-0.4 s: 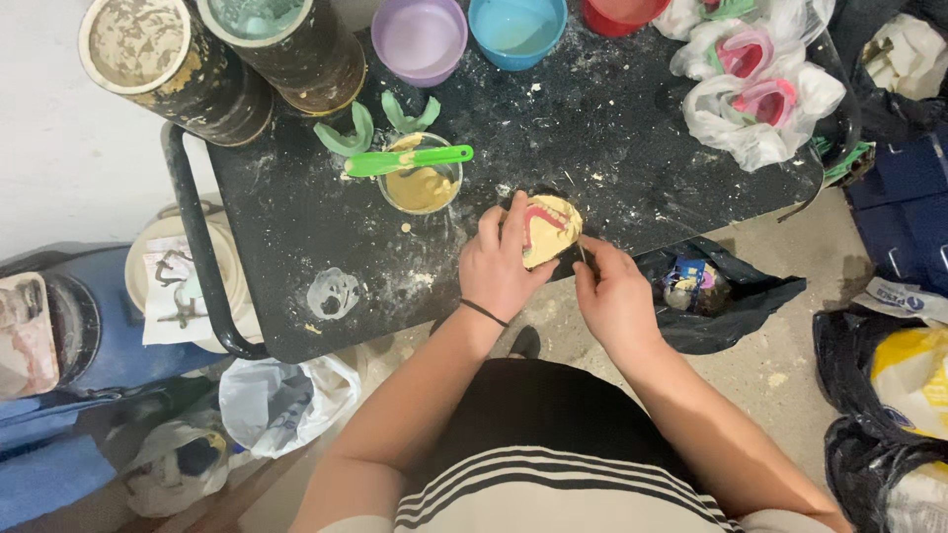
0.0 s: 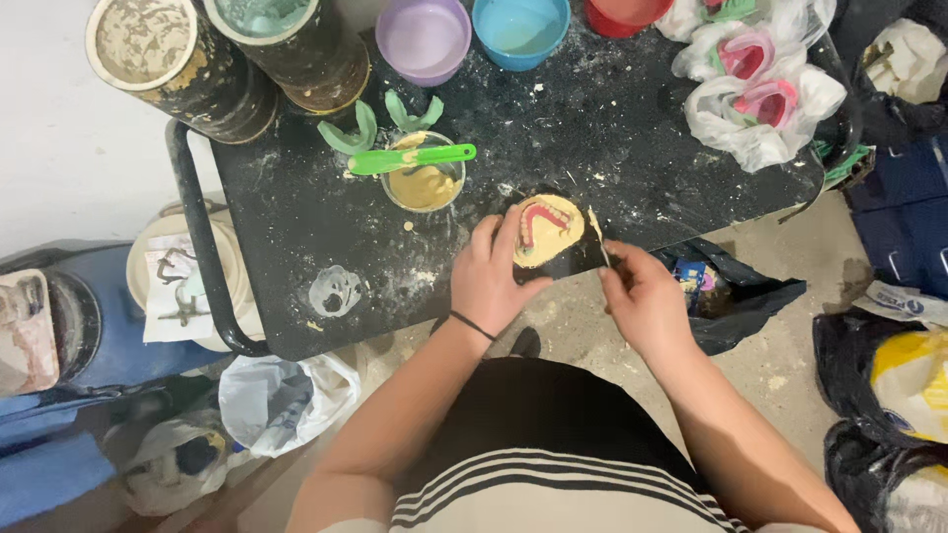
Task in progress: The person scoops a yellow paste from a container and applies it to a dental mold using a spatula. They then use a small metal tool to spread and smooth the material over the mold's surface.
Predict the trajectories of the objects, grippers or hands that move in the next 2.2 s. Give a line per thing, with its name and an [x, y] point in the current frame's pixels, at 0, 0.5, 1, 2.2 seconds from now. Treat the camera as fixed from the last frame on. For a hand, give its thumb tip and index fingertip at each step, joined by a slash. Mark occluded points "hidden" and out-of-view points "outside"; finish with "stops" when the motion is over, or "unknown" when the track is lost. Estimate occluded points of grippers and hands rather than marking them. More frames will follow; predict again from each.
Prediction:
left hand: [547, 282]/[514, 208] [532, 285]/[516, 233] [529, 284]/[519, 238] [525, 268]/[512, 192]
right hand: [604, 277]/[605, 254] [608, 275]/[606, 252] [588, 287]/[592, 259] [604, 261]/[600, 251]

